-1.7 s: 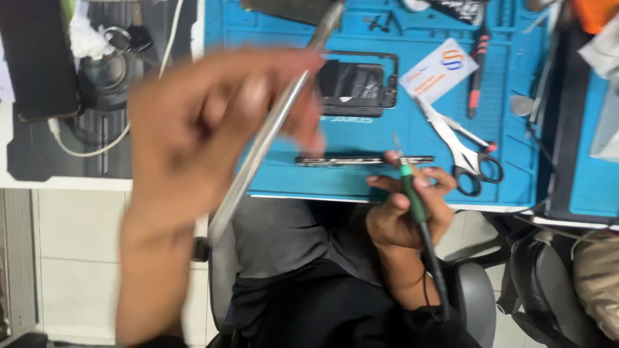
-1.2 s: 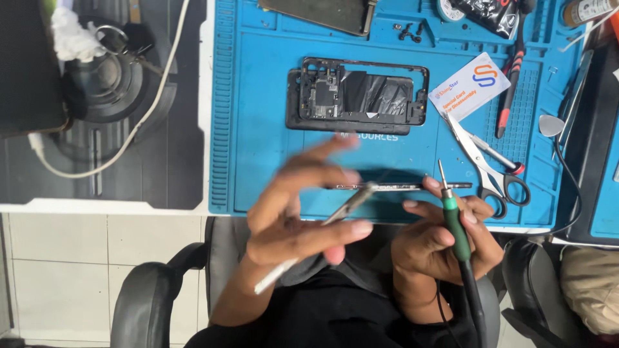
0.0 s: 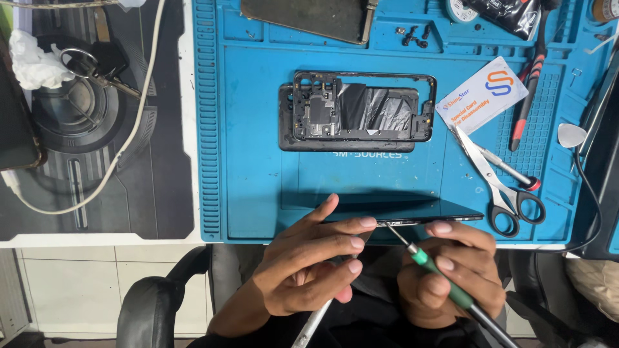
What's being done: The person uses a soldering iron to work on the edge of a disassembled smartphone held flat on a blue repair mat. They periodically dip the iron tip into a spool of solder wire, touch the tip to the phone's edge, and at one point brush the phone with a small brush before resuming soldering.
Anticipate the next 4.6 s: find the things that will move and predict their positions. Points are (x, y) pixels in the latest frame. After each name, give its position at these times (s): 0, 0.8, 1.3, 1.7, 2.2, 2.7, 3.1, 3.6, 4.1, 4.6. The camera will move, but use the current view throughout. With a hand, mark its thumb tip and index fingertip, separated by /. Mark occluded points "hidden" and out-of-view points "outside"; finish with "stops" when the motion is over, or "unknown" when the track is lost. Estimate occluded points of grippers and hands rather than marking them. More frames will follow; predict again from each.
green-handled soldering iron: (453, 289) (446, 288) (440, 292) (433, 297) (436, 295) (438, 295) (438, 293) (438, 294) (440, 298) (442, 298)
silver metal craft knife: (327, 300) (318, 307) (319, 306) (317, 307) (319, 307) (320, 308) (321, 306) (320, 309) (321, 312) (323, 313)
right hand: (433, 282)/(451, 258) (434, 271)/(437, 257) (426, 273)/(432, 257) (425, 273)/(432, 264) (421, 269)/(434, 261) (423, 271)/(435, 262) (426, 271)/(434, 262) (423, 269)/(434, 260) (426, 272)/(436, 262) (428, 273)/(435, 265)

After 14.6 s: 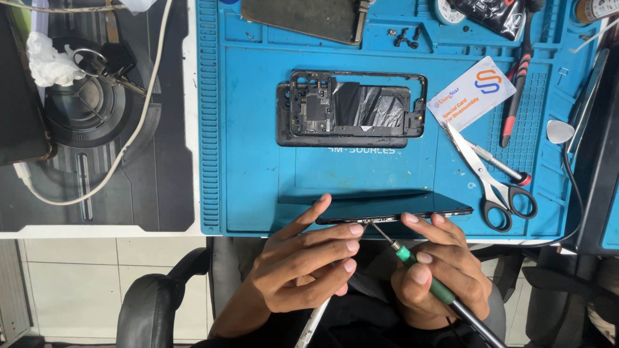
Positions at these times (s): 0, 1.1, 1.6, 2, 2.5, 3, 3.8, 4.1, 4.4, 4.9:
green-handled soldering iron: hidden (438, 287) (439, 287) (441, 290) (443, 291) (452, 288) (459, 276) stops
silver metal craft knife: (322, 303) (322, 302) (318, 302) (302, 301) (304, 304) (303, 304) (305, 308) (314, 306) (318, 304) (321, 304)
left hand: (357, 287)/(351, 268) (357, 281)/(350, 266) (352, 287)/(347, 264) (341, 281)/(339, 257) (351, 275)/(343, 257) (347, 279)/(341, 259) (349, 277)/(342, 257) (347, 280)/(343, 259) (353, 280)/(346, 262) (355, 277)/(347, 261)

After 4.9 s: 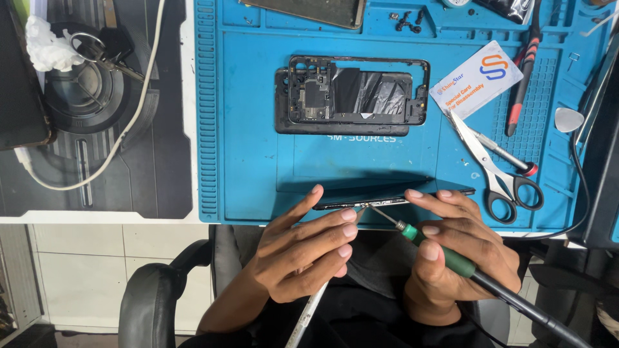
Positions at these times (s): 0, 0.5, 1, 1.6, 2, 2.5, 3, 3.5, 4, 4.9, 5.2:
green-handled soldering iron: (458, 262) (458, 263) (458, 263) (447, 250) (433, 234) (449, 236) (499, 269) (475, 309) (475, 325) (465, 317) (466, 317)
silver metal craft knife: (317, 292) (317, 292) (317, 292) (269, 271) (258, 232) (328, 141) (272, 147) (240, 252) stops
black smartphone with screen: (394, 195) (394, 195) (394, 195) (391, 197) (382, 199) (389, 190) (399, 180) (446, 217) (447, 228) (442, 220) (441, 220)
left hand: (353, 267)/(344, 249) (351, 268)/(343, 250) (350, 269)/(344, 249) (312, 256)/(309, 236) (296, 228)/(304, 218) (362, 207)/(325, 170) (372, 192)/(310, 178) (400, 242)/(325, 221) (400, 254)/(322, 230) (392, 247)/(320, 221) (393, 244)/(318, 222)
right hand: (429, 241)/(441, 229) (431, 242)/(441, 228) (430, 242)/(440, 228) (424, 243)/(448, 224) (397, 207)/(423, 200) (419, 217)/(446, 205) (475, 262)/(492, 240) (488, 302)/(479, 281) (506, 326)/(485, 305) (464, 297)/(488, 307) (460, 285)/(473, 308)

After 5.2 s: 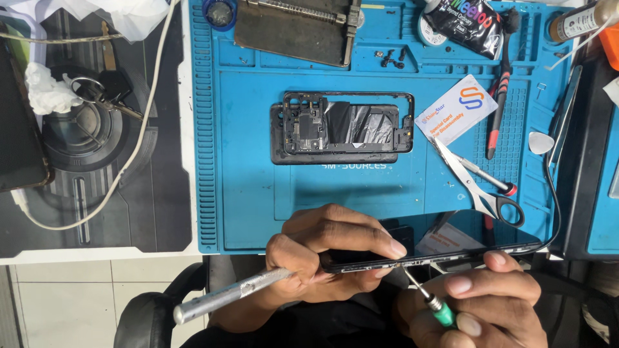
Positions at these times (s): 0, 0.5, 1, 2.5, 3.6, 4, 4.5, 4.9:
green-handled soldering iron: (459, 333) (463, 328) (464, 330) (472, 327) (475, 325) (472, 326) stops
silver metal craft knife: (242, 289) (243, 284) (241, 284) (239, 278) (238, 276) stops
right hand: (451, 302)/(465, 323) (482, 310)/(466, 319) (456, 305)/(474, 315) (456, 310)/(475, 306) (457, 310)/(476, 301) (449, 314)/(466, 304) (445, 318)/(462, 303) (445, 313)/(464, 301)

